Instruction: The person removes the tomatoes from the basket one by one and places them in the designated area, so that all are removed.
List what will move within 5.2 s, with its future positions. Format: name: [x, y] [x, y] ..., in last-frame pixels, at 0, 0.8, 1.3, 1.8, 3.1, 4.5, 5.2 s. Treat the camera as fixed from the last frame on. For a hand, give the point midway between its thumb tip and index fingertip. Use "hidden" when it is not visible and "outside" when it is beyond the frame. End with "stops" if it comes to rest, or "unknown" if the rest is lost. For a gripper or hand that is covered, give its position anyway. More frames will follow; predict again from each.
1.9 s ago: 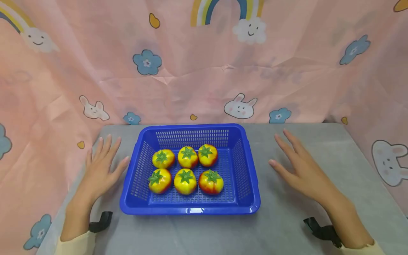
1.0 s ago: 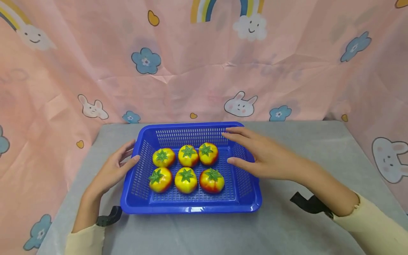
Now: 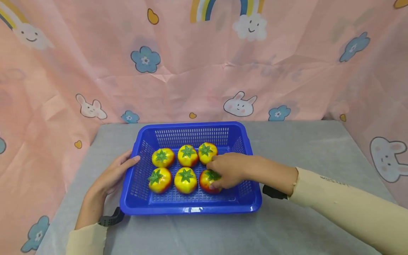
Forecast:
yellow-red tomato: [210, 181] [209, 182] [207, 178] [207, 176] [248, 147] [265, 142] [265, 147]
right hand: [213, 177] [210, 183] [209, 179] [209, 177] [250, 148] [269, 140] [268, 143]

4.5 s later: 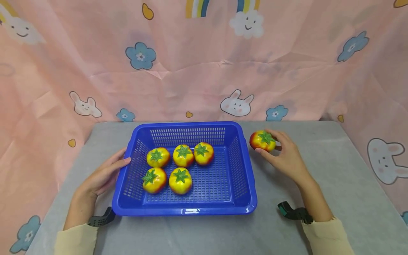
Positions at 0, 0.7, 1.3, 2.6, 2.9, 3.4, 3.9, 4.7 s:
yellow-red tomato: [262, 142] [262, 147] [259, 149] stops
right hand: [266, 140] [265, 144] [263, 146] [265, 144] [267, 143] [265, 141] [247, 138] [200, 154]

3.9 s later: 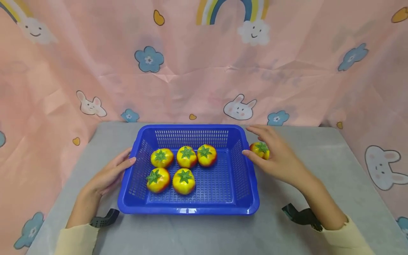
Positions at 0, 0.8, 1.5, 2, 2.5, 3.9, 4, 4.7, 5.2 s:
yellow-red tomato: [184, 181] [184, 181] [184, 181] [182, 183] [180, 185] [184, 180] [185, 180] [199, 173] [218, 167]
right hand: [250, 141] [205, 155] [191, 175] [185, 181] [180, 185] [184, 180] [186, 180] [201, 174] [219, 166]

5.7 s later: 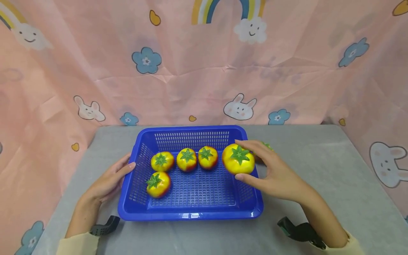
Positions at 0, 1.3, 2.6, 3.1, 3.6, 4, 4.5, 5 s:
yellow-red tomato: [238, 159] [278, 146] [290, 148] [286, 152] stops
right hand: [241, 158] [279, 143] [291, 146] [289, 149] stops

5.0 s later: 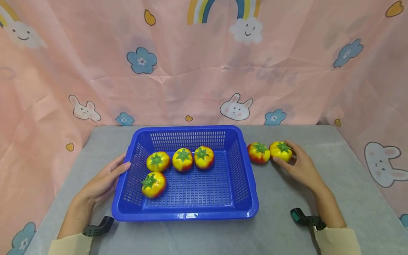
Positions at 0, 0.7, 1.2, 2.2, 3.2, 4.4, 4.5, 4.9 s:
right hand: [284, 149] [288, 146] [287, 144] [260, 140] [212, 139] [167, 166] [165, 167] [164, 169]

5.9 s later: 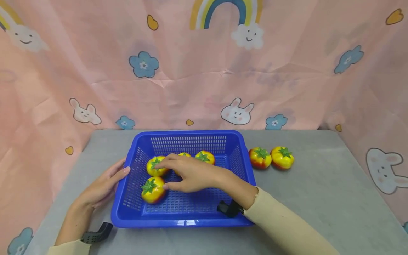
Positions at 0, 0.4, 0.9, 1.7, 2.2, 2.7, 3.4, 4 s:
yellow-red tomato: [154, 190] [153, 190] [154, 190] [151, 198] [149, 200] [150, 199] [155, 190] [170, 182]
right hand: [165, 177] [160, 183] [159, 188] [153, 197] [150, 201] [152, 198] [156, 190] [170, 182]

